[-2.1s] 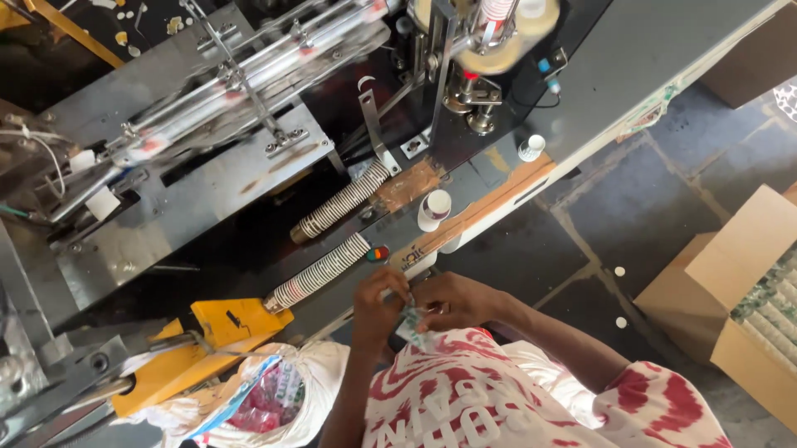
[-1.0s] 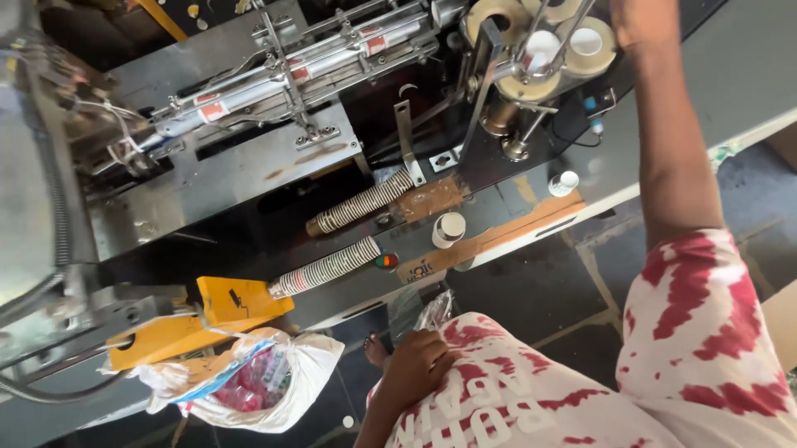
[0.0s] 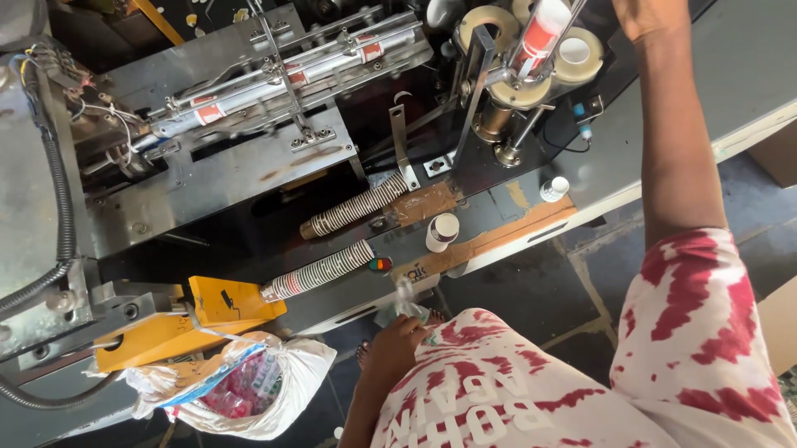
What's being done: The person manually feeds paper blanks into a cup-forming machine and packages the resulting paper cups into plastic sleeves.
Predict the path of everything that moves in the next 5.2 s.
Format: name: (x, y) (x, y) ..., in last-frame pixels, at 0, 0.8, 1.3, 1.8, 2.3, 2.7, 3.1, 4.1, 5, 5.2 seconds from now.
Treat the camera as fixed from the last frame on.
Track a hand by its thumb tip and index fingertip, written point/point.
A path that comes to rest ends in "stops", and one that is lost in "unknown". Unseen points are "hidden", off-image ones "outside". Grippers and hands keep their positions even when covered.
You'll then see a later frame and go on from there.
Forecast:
clear plastic sleeve with green print: (403, 306) (423, 297) (412, 312) (352, 273) (345, 281) (365, 307) (376, 275) (420, 284) (378, 296) (385, 277)
stack of white paper cups: hidden hidden hidden (389, 264) (359, 277) (353, 289) (379, 279) (423, 283) (380, 298) (389, 276)
left hand: (412, 343)/(425, 334) (409, 329)/(420, 318) (395, 326)/(401, 311) (380, 307)/(358, 274) (364, 311)/(340, 285) (379, 321)/(355, 281) (363, 328)/(357, 293) (350, 284)/(354, 273) (349, 287)/(348, 270) (346, 276)/(344, 268)

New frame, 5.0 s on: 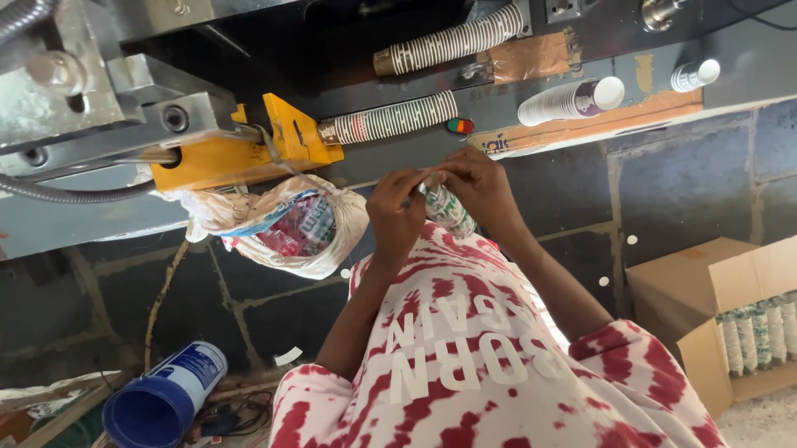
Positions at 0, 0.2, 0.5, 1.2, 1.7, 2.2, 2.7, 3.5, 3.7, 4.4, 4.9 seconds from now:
clear plastic sleeve with green print: (447, 208) (462, 189) (486, 184) (470, 170) (434, 196) (485, 190) (733, 274) hidden hidden hidden hidden
stack of white paper cups: (450, 210) (467, 189) (489, 184) (475, 167) (574, 210) (660, 248) (734, 280) hidden hidden hidden hidden
clear plastic sleeve with green print: hidden hidden hidden hidden hidden hidden hidden hidden (309, 210) (238, 298) (415, 199)
left hand: (418, 188)/(426, 169) (414, 173)/(414, 163) (418, 182)/(418, 170) (425, 201)/(425, 196) (428, 195)/(431, 192) (473, 199)/(474, 200) (328, 241)/(328, 225) (306, 222)/(300, 222) (293, 244)/(298, 227) (246, 276)/(245, 258) (420, 228)/(424, 202)
right hand: (439, 175)/(433, 169) (427, 198)/(426, 169) (427, 196)/(428, 174) (437, 187)/(442, 172) (446, 197)/(446, 196) (519, 164)/(537, 185) (704, 302)/(737, 306) (377, 228)/(363, 213) (319, 244)/(311, 229) (323, 218)/(313, 211) (448, 185)/(448, 180)

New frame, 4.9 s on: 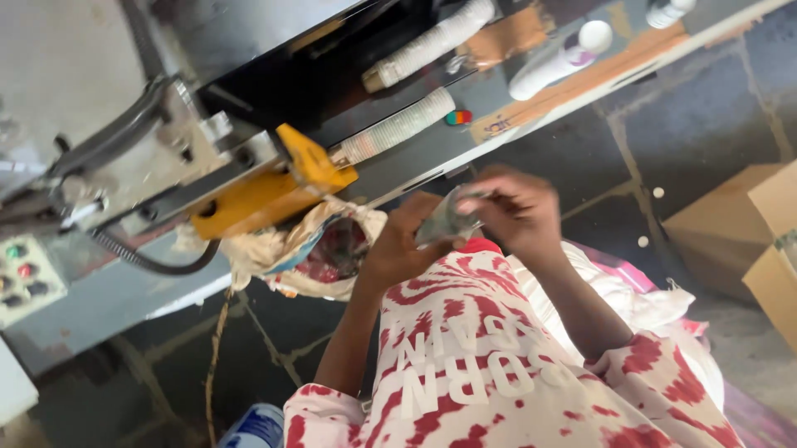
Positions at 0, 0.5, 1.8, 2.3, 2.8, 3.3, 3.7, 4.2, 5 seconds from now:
stack of purple-printed paper cups: (560, 60) (560, 60) (560, 60) (560, 60) (560, 60) (560, 60) (560, 60) (515, 125) (535, 250)
clear plastic sleeve with green print: (448, 219) (570, 189) (477, 204) (489, 208) (514, 208) (564, 165) (560, 128) (503, 128) (517, 242)
left hand: (460, 245)/(457, 220) (391, 211)/(393, 207) (467, 199)/(465, 194) (476, 184)/(482, 185) (501, 157)/(505, 156) (516, 136)/(525, 143) (525, 91)/(521, 107) (484, 115)/(478, 115) (576, 89)/(571, 81)
right hand: (476, 197)/(475, 193) (752, 173)/(727, 201) (477, 213)/(492, 214) (503, 219)/(503, 213) (530, 222)/(527, 206) (612, 139)/(586, 157) (595, 83)/(588, 87) (537, 116)/(520, 110) (532, 205)/(523, 208)

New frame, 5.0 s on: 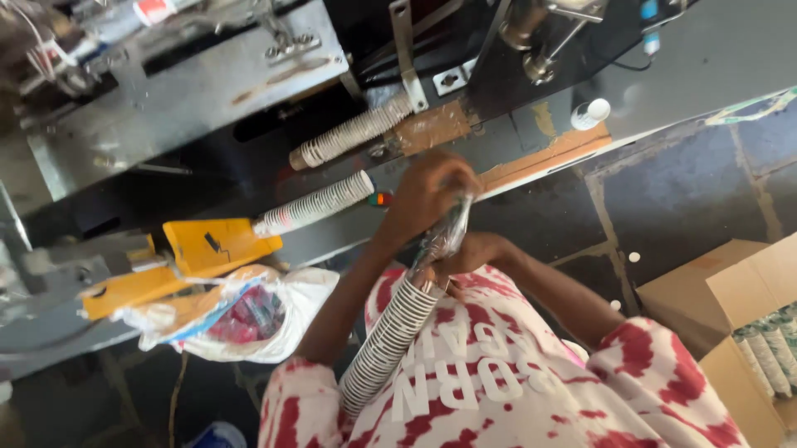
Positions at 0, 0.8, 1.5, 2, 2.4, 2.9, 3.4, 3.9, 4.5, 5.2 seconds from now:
stack of purple-printed paper cups: (389, 342) (363, 315) (343, 295) (452, 301) (560, 307) (446, 246) (436, 250) (461, 249) (423, 252) (427, 258)
clear plastic sleeve with green print: (405, 317) (448, 240) (354, 292) (422, 250) (554, 304) (443, 244) (435, 248) (460, 248) (417, 249) (425, 252)
left hand: (459, 181)/(457, 173) (448, 282)/(444, 262) (427, 281)/(413, 264) (411, 248)/(407, 250) (436, 257)/(450, 251) (428, 241)/(426, 230) (413, 242)/(416, 223) (403, 233)/(404, 227) (413, 254)/(415, 249) (422, 233)/(430, 232)
right hand: (435, 277)/(428, 278) (474, 211)/(476, 208) (451, 282)/(435, 272) (443, 255)/(441, 254) (452, 236)/(452, 249) (439, 222)/(433, 227) (426, 225)/(425, 219) (411, 246)/(407, 228) (420, 246)/(424, 230) (433, 263)/(428, 248)

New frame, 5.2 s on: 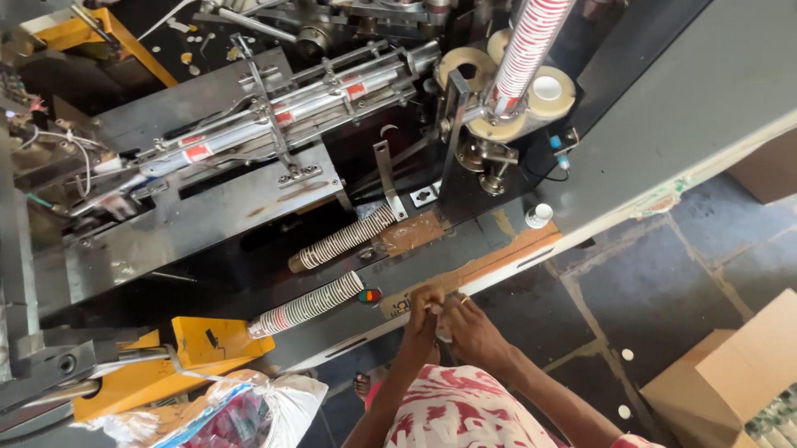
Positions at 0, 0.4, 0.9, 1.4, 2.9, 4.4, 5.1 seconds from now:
stack of purple-printed paper cups: (443, 329) (477, 321) outside hidden hidden hidden hidden
clear plastic sleeve with green print: (441, 324) (481, 316) outside hidden hidden hidden hidden
clear plastic sleeve with green print: hidden hidden hidden hidden (271, 362) (384, 292) (386, 323)
left hand: (435, 305)/(442, 304) (477, 300)/(477, 311) (481, 306)/(486, 298) (458, 317)/(453, 308) (263, 388)/(267, 384) (309, 347)/(302, 354) (377, 363)/(374, 347)
right hand: (450, 334)/(442, 318) (506, 292)/(521, 290) (723, 337)/(750, 342) (465, 299)/(454, 288) (282, 333)/(267, 328) (435, 254)/(442, 247) (402, 360)/(408, 361)

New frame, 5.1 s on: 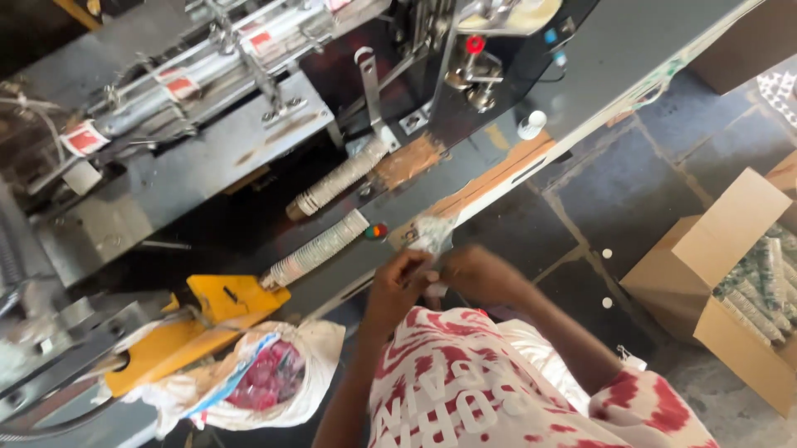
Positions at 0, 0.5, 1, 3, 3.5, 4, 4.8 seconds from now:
clear plastic sleeve with green print: (427, 239) (389, 260) (438, 320) (451, 239) (391, 208) (389, 225) (363, 218)
tall stack of red-and-white paper cups: hidden outside outside outside (424, 59) (373, 34) (401, 162)
single red-and-white paper cup: hidden hidden hidden hidden hidden (325, 107) (309, 102)
left hand: (426, 276)/(420, 262) (421, 282)/(427, 270) (438, 321)/(438, 311) (408, 240)/(422, 235) (368, 174)/(368, 155) (349, 227)/(359, 216) (342, 214)/(363, 201)
right hand: (447, 272)/(452, 272) (443, 280)/(437, 268) (462, 316)/(455, 304) (480, 2)/outside (389, 192)/(361, 151) (343, 114)/(332, 87) (376, 227)/(351, 197)

